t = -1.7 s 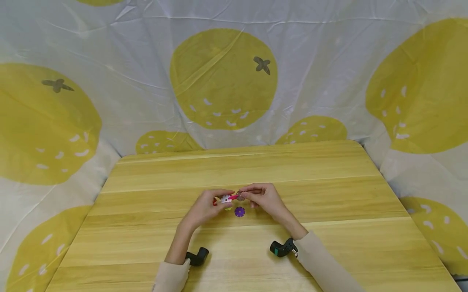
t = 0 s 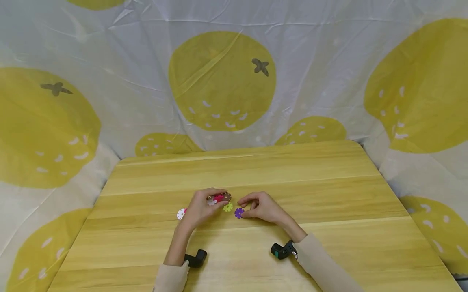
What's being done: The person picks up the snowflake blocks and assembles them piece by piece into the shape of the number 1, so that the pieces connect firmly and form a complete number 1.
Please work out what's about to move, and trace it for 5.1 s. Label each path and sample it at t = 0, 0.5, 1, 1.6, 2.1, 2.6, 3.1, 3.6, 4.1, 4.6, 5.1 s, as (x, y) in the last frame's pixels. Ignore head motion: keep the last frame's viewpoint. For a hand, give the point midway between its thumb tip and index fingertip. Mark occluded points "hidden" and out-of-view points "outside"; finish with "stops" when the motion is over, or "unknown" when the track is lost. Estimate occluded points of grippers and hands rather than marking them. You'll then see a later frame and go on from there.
purple snowflake block: (239, 213) (240, 213) (241, 198) (237, 197) (236, 197) (236, 200) (236, 200) (233, 197) (226, 197) (220, 199) (221, 199)
right hand: (235, 211) (234, 215) (237, 198) (234, 197) (232, 197) (232, 198) (233, 197) (231, 195) (232, 198) (222, 208) (227, 210)

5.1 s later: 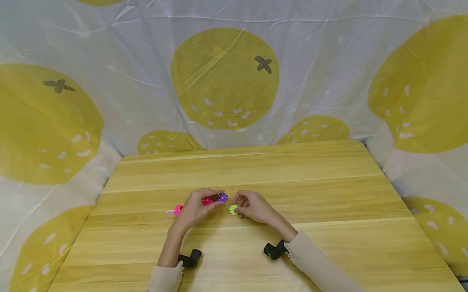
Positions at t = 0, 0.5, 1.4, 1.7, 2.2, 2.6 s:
multicolored chain of snowflake blocks: (205, 202) (209, 200) (212, 200) (213, 199) (216, 194) (225, 191)
purple snowflake block: (223, 198) (228, 197) (231, 197) (232, 195) (240, 189) (244, 180)
yellow snowflake block: (233, 209) (238, 196) (237, 195) (238, 195) (246, 188) (251, 176)
left hand: (219, 200) (224, 199) (227, 198) (228, 197) (220, 194) (225, 190)
right hand: (229, 209) (234, 196) (233, 194) (234, 193) (243, 186) (252, 177)

